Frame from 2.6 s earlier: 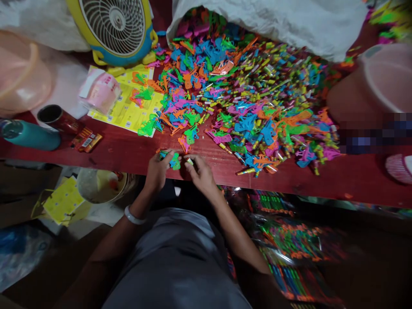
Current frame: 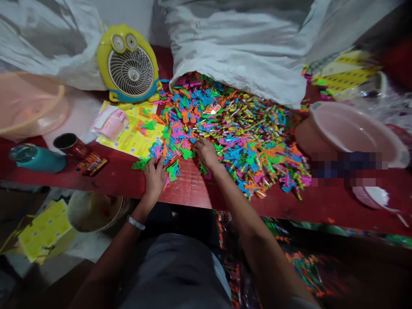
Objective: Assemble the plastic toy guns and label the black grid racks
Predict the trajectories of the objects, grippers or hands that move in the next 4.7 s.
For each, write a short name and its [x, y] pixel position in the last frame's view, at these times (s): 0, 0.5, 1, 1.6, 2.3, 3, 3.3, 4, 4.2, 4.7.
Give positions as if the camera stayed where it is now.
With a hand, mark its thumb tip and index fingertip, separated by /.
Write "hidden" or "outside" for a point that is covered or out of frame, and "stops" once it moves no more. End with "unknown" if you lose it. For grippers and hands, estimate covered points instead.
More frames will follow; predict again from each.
green toy gun: [173, 172] [173, 172] [176, 176] [182, 183] [205, 178] hidden hidden hidden hidden hidden
green toy gun with blue top: hidden hidden hidden hidden [175, 170] [172, 167] [176, 167] [187, 177] [190, 179] [191, 179]
yellow toy gun barrel: hidden [198, 154] [199, 178] [198, 184] [218, 182] hidden hidden hidden hidden hidden
yellow toy gun barrel: hidden hidden hidden hidden hidden hidden [185, 175] [201, 177] stops
right hand: [196, 148]/[193, 148] [192, 156]/[194, 157] [193, 181]/[192, 176] [195, 184]/[194, 182] [219, 182]/[217, 178] [196, 147]/[196, 148] [182, 176]/[181, 174] [199, 180]/[193, 177] [197, 180]/[191, 177] [200, 180]/[195, 187]

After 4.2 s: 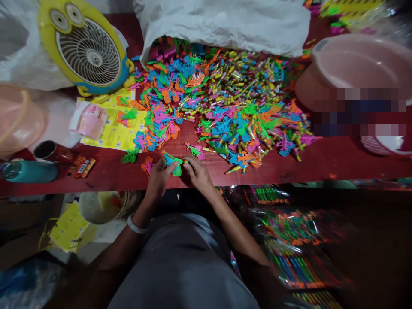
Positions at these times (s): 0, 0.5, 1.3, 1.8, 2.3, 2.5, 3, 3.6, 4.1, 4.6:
orange and pink toy gun: [147, 165] [147, 165] [155, 165] [155, 165] [156, 165] [157, 166] [158, 168] [157, 166] [162, 170] [164, 171]
yellow toy gun barrel: hidden hidden hidden hidden [174, 152] [171, 150] [169, 154] [178, 162] [178, 165] [177, 169]
left hand: [179, 162]/[177, 164] [181, 162]/[176, 164] [159, 170]/[151, 165] [160, 170]/[154, 165] [161, 171]/[158, 162] [162, 171]/[159, 161] [162, 172]/[159, 161] [160, 165]/[156, 162] [169, 164]/[170, 167] [169, 164]/[167, 169]
right hand: [183, 163]/[179, 161] [184, 163]/[184, 170] [197, 126]/[192, 118] [187, 124]/[186, 122] [174, 155]/[173, 151] [173, 157]/[171, 148] [167, 160]/[166, 154] [169, 165]/[175, 169] [174, 167]/[171, 165] [176, 172]/[168, 168]

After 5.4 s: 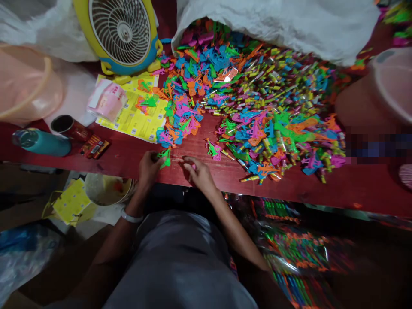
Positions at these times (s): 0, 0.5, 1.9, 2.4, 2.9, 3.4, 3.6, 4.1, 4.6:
green toy gun: [164, 158] [178, 158] [183, 163] [183, 165] hidden hidden hidden hidden hidden
left hand: [165, 157]/[158, 153] [183, 158]/[186, 160] [189, 161]/[190, 163] [190, 161]/[188, 165] [181, 148]/[177, 134] [175, 154]/[170, 142] stops
right hand: [185, 163]/[183, 160] [184, 167]/[182, 165] [191, 164]/[186, 162] [191, 170]/[184, 163] unknown

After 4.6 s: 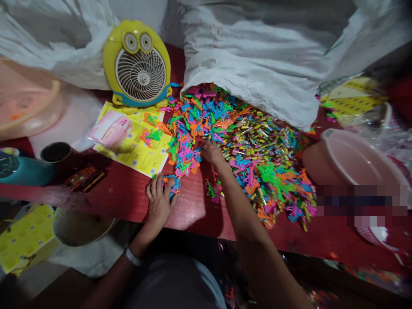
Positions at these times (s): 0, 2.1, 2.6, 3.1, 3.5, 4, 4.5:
blue toy gun with orange top: [173, 184] [171, 184] [170, 185] [178, 192] [185, 206] [187, 210] [187, 213]
bunch of yellow toy gun barrels: hidden hidden [198, 180] [201, 201] [210, 212] [211, 212] [205, 225]
left hand: [176, 192]/[172, 178] [160, 186]/[161, 186] [165, 187]/[164, 176] [178, 195]/[174, 188] [195, 204]/[191, 198] [199, 207]/[194, 203] [199, 209]/[193, 205]
right hand: [206, 151]/[202, 142] [212, 160]/[204, 153] [189, 178]/[192, 176] [187, 202]/[191, 205] [197, 212]/[202, 209] [197, 211]/[205, 211] [193, 223]/[200, 226]

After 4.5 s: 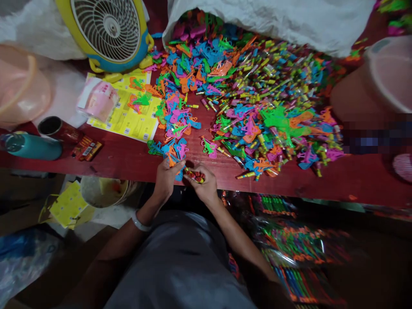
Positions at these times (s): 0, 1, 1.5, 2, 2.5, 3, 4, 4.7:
blue toy gun with orange top: hidden hidden hidden hidden hidden [167, 150] [175, 159] [178, 162]
bunch of yellow toy gun barrels: [196, 175] [203, 150] [210, 158] [204, 163] [200, 167] [275, 139] [200, 160] [199, 163]
left hand: [187, 160]/[183, 160] [179, 160]/[179, 154] [189, 153]/[186, 154] [191, 155]/[186, 157] [188, 155]/[183, 158] [169, 151]/[162, 146] [183, 152]/[181, 157] [187, 155]/[181, 166]
right hand: [183, 174]/[192, 177] [191, 151]/[198, 152] [194, 157]/[198, 156] [189, 163]/[194, 163] [187, 167]/[191, 168] [263, 129]/[267, 119] [188, 159]/[190, 157] [186, 162]/[186, 160]

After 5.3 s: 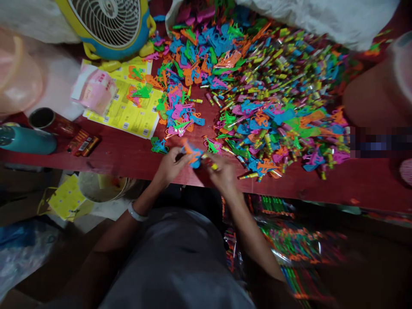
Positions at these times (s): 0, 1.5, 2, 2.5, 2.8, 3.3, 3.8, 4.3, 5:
green toy gun with blue top: [158, 145] [173, 158] [174, 158] [175, 160] [241, 123] hidden hidden hidden hidden
pink toy gun with green top: hidden [191, 133] [191, 133] [191, 133] [190, 133] [183, 140] [186, 146] [191, 143] [182, 154]
bunch of yellow toy gun barrels: [213, 165] [196, 159] [197, 159] [194, 163] [264, 146] [193, 139] [206, 145] [204, 154] [203, 156]
left hand: [188, 153]/[183, 155] [181, 154]/[179, 155] [182, 154]/[181, 155] [183, 158]/[178, 161] [194, 143]/[189, 134] [180, 149]/[181, 137] [189, 148]/[188, 144] [190, 149]/[188, 145] [187, 149]/[186, 150]
right hand: [208, 161]/[203, 152] [185, 157]/[185, 156] [185, 156]/[191, 159] [181, 163]/[187, 166] [245, 140]/[247, 131] [186, 140]/[190, 138] [192, 142]/[195, 146] [192, 151]/[193, 154] [192, 154]/[190, 152]

